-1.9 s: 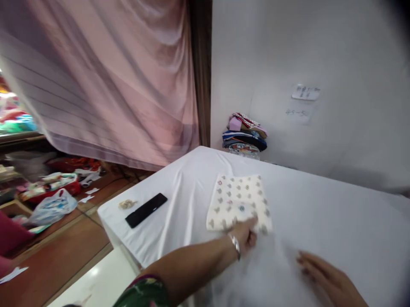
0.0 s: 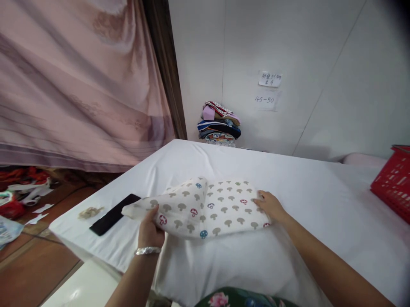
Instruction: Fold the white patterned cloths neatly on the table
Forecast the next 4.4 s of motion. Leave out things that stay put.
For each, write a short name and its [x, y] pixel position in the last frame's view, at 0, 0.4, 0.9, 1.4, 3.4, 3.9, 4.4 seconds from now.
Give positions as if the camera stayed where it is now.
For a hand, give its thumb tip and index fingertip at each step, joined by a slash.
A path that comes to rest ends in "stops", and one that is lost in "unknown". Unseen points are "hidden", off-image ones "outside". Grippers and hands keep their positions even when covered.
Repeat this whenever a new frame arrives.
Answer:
white mushroom-patterned cloth: [205, 209] [250, 205] [253, 218] [242, 217] [267, 220] [283, 225] [273, 237]
left hand: [161, 204]/[160, 199] [194, 208]/[192, 201] [220, 194]/[219, 188] [260, 213]/[271, 205] [191, 181]/[197, 175] [221, 179]/[222, 181] [199, 213]/[197, 220]
right hand: [254, 198]/[254, 194] [324, 200]/[328, 189] [304, 205]/[301, 204] [306, 245]/[305, 249] [368, 222]/[356, 211] unknown

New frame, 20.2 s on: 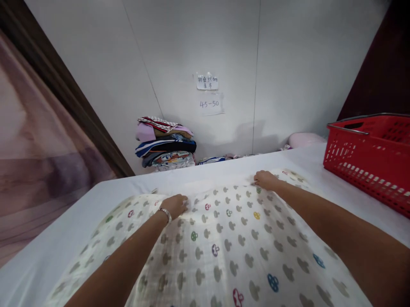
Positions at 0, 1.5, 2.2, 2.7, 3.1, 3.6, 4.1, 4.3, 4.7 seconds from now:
white mushroom-patterned cloth: [215, 249] [216, 236] [222, 253] [220, 247] [219, 240] [216, 243] [211, 235] [209, 235] [219, 240]
left hand: [185, 209]/[187, 201] [195, 180]/[195, 181] [197, 180]/[195, 182] [196, 177]/[195, 179] [198, 181]/[197, 178] [213, 190]/[209, 185] [218, 204]/[214, 193] [218, 204]/[214, 193] [236, 203]/[233, 196]
right hand: [257, 184]/[255, 183] [258, 172]/[258, 174] [252, 173]/[252, 175] [249, 172]/[249, 173] [247, 173]/[247, 172] [269, 170]/[267, 167] [293, 174]/[294, 174] [299, 172]/[300, 173] [290, 180]/[289, 181]

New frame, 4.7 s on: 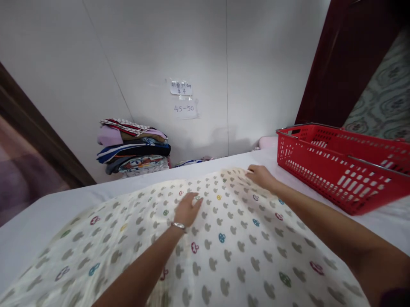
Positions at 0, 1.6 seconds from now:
white mushroom-patterned cloth: [189, 239] outside
right hand: [246, 176]/[247, 178] [224, 260]/[211, 246]

